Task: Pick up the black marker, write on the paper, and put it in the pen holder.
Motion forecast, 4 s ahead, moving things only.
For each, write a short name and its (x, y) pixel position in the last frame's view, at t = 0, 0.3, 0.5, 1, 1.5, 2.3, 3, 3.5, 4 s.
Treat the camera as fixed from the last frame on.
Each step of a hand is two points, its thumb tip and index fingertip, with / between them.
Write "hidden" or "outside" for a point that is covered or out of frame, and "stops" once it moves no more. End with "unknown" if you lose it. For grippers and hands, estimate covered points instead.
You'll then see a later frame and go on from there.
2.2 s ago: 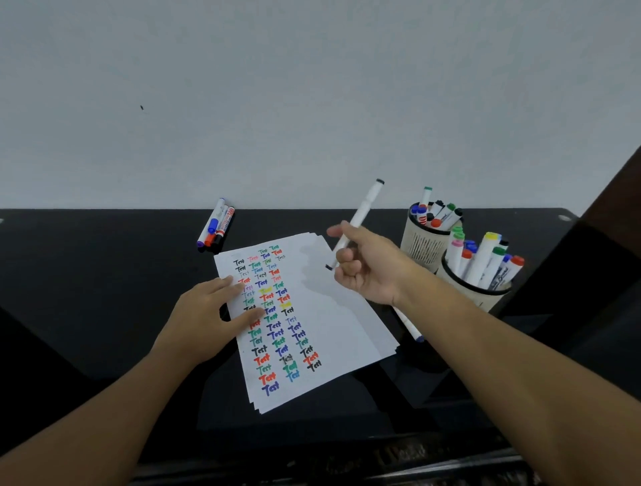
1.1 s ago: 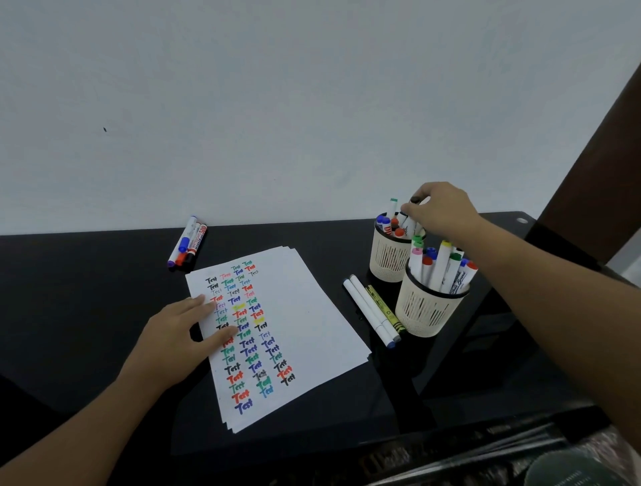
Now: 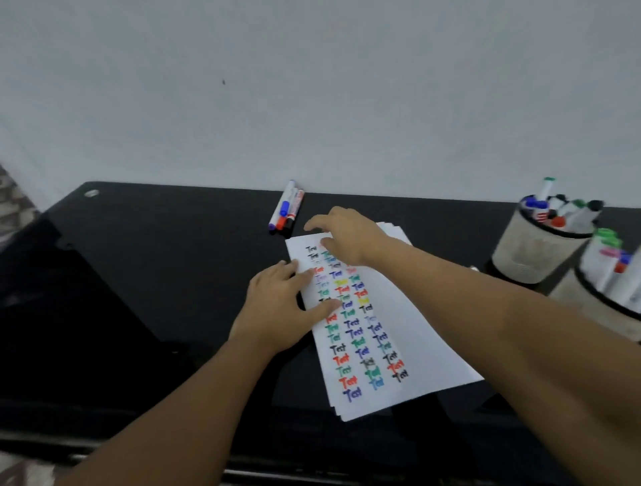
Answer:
black marker with red lettering: (294, 208) (294, 208) (299, 206) (319, 233) (344, 266) (341, 273) (387, 217) (395, 238) (391, 238)
black marker cap: (288, 225) (296, 232) (302, 237) (317, 250) (334, 265) (322, 279) stops
left hand: (338, 301)/(311, 268) (336, 299)/(311, 263) (335, 300)/(312, 263) (336, 297)/(312, 263) (324, 286)/(306, 254) (316, 286)/(315, 276) (315, 286)/(327, 262) stops
right hand: (322, 239)/(304, 224) (306, 227)/(282, 217) (307, 227)/(293, 224) (316, 212)/(307, 198) (341, 268)/(336, 259) (339, 274)/(333, 257) (372, 222)/(363, 232) (371, 236)/(370, 256) (366, 241)/(366, 260)

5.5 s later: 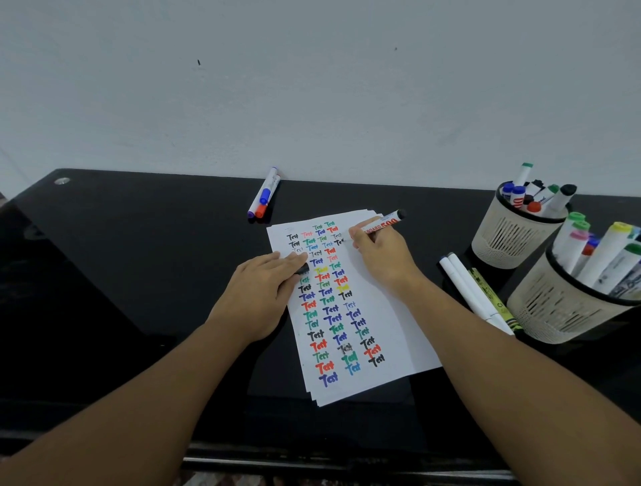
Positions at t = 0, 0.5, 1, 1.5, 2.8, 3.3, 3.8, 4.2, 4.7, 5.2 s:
black marker with red lettering: (377, 224) (377, 225) (378, 224) (375, 229) (323, 270) (342, 244) (365, 239) (383, 236) (441, 206) (579, 133)
black marker cap: (301, 269) (302, 269) (301, 268) (298, 269) (302, 270) (330, 235) (346, 241) (359, 246) (422, 228) (548, 177)
left hand: (295, 273)/(301, 248) (296, 273)/(302, 249) (296, 273)/(300, 245) (296, 274)/(294, 258) (295, 277)/(300, 258) (313, 286)/(298, 253) (319, 291)/(299, 255) stops
right hand: (354, 225)/(353, 243) (356, 224)/(356, 243) (355, 225)/(354, 241) (362, 226)/(354, 217) (323, 269)/(315, 248) (342, 252)/(323, 217) (351, 254)/(328, 230) (378, 246)/(387, 228) (426, 212)/(434, 206) (562, 140)/(578, 141)

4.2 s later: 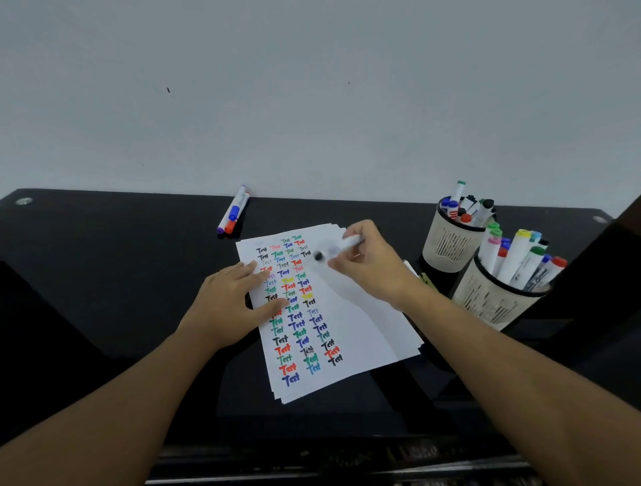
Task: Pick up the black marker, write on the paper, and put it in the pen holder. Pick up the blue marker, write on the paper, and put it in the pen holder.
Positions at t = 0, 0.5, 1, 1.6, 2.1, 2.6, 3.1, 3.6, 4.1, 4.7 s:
black marker with red lettering: (340, 246) (387, 219) (491, 158) (479, 202) hidden hidden hidden hidden hidden hidden
blue whiteboard marker: (238, 203) (238, 203) (238, 203) (238, 203) (238, 203) (238, 203) (235, 205) (268, 227) (279, 276) (301, 262)
black marker cap: (319, 257) (372, 239) (471, 193) hidden hidden hidden hidden hidden hidden hidden
blue marker cap: (233, 213) (233, 213) (233, 213) (233, 213) (233, 213) (233, 213) (233, 214) (261, 225) (273, 276) (272, 278)
left hand: (284, 301)/(268, 267) (285, 302)/(267, 268) (284, 303)/(264, 269) (287, 303)/(265, 269) (284, 297)/(259, 267) (280, 294)/(259, 264) (279, 292)/(260, 261) (277, 291)/(258, 261) (266, 285)/(264, 261) (261, 285)/(264, 273)
right hand: (336, 255)/(344, 239) (375, 225)/(382, 219) (478, 163)/(492, 164) (478, 183)/(478, 189) (358, 199)/(358, 205) (254, 215)/(233, 202) (250, 218)/(231, 205) (263, 228)/(261, 219) (274, 277)/(282, 276) (305, 266)/(290, 245)

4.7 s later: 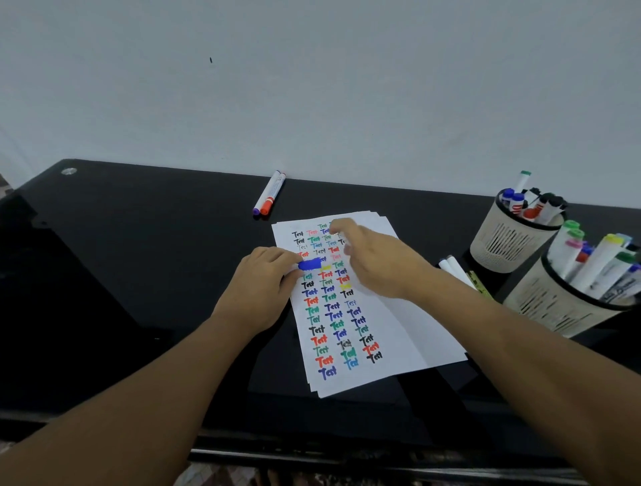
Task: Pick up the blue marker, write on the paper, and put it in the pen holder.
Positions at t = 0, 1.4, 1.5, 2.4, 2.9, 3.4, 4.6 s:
blue whiteboard marker: (342, 251) (376, 233) (375, 233) (383, 232) (379, 234) (380, 233) (387, 231)
left hand: (298, 271)/(300, 259) (311, 280)/(317, 260) stops
right hand: (345, 255)/(330, 232) (356, 234)/(356, 247) (354, 233)/(355, 248) (361, 233)/(361, 249) (358, 234)/(359, 250) (359, 234)/(362, 250) (370, 230)/(368, 235)

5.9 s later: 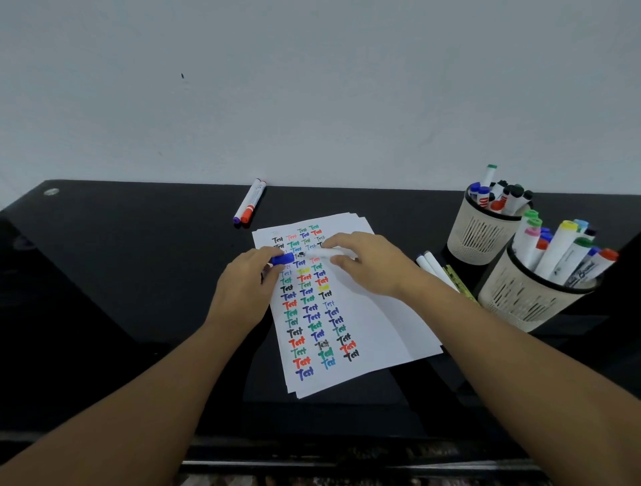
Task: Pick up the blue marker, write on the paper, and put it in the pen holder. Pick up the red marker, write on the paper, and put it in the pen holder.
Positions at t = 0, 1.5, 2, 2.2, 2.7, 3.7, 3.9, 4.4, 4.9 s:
blue whiteboard marker: (330, 253) (342, 254) (380, 229) (411, 200) (552, 134) (530, 195) (526, 205) stops
blue marker cap: (282, 260) (328, 245) (374, 224) (395, 215) (523, 170) hidden hidden hidden hidden
red marker cap: (246, 215) (246, 215) (246, 215) (246, 215) (246, 215) (246, 215) (246, 215) (246, 215) (261, 219)
left hand: (278, 264)/(281, 248) (304, 279)/(288, 254) (312, 286)/(294, 257) (312, 286)/(293, 257) (312, 287)/(292, 258) (312, 284)/(287, 256) (311, 282)/(285, 253) (306, 276)/(286, 253) (304, 272)/(286, 252)
right hand: (332, 255)/(323, 242) (331, 259)/(320, 230) (364, 227)/(367, 223) (399, 195)/(398, 210) (539, 134)/(552, 137) (486, 135)/(492, 139) (401, 162)/(404, 166) (276, 223)/(256, 209) (270, 214)/(259, 212)

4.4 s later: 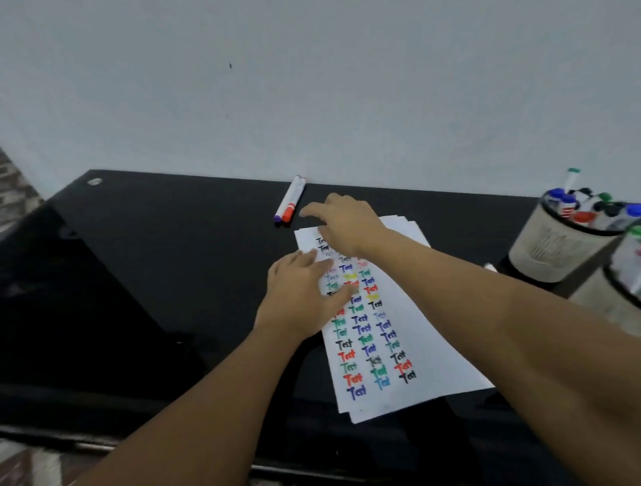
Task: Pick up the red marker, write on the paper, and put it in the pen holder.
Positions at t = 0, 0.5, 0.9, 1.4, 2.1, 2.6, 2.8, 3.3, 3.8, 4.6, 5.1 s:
red marker: (294, 199) (305, 202) (314, 197) (362, 260) (375, 264) (387, 249) (426, 222) (423, 245) (415, 246) (420, 247) (424, 246)
red marker cap: (287, 213) (303, 218) (310, 196) (356, 258) (350, 269) hidden hidden hidden hidden hidden hidden
left hand: (356, 284)/(331, 257) (354, 280)/(332, 256) (353, 280)/(329, 250) (344, 271)/(330, 236) (338, 274)/(338, 259) (350, 279)/(354, 245) (350, 280)/(355, 255) (348, 280)/(351, 255) stops
right hand: (320, 224)/(300, 209) (313, 214)/(301, 212) (316, 200)/(312, 188) (359, 259)/(351, 249) (367, 264)/(363, 246) (393, 256)/(387, 235) (408, 226)/(398, 236) (396, 244)/(393, 259) (389, 251)/(386, 266) (395, 248)/(392, 259) (399, 247)/(397, 259)

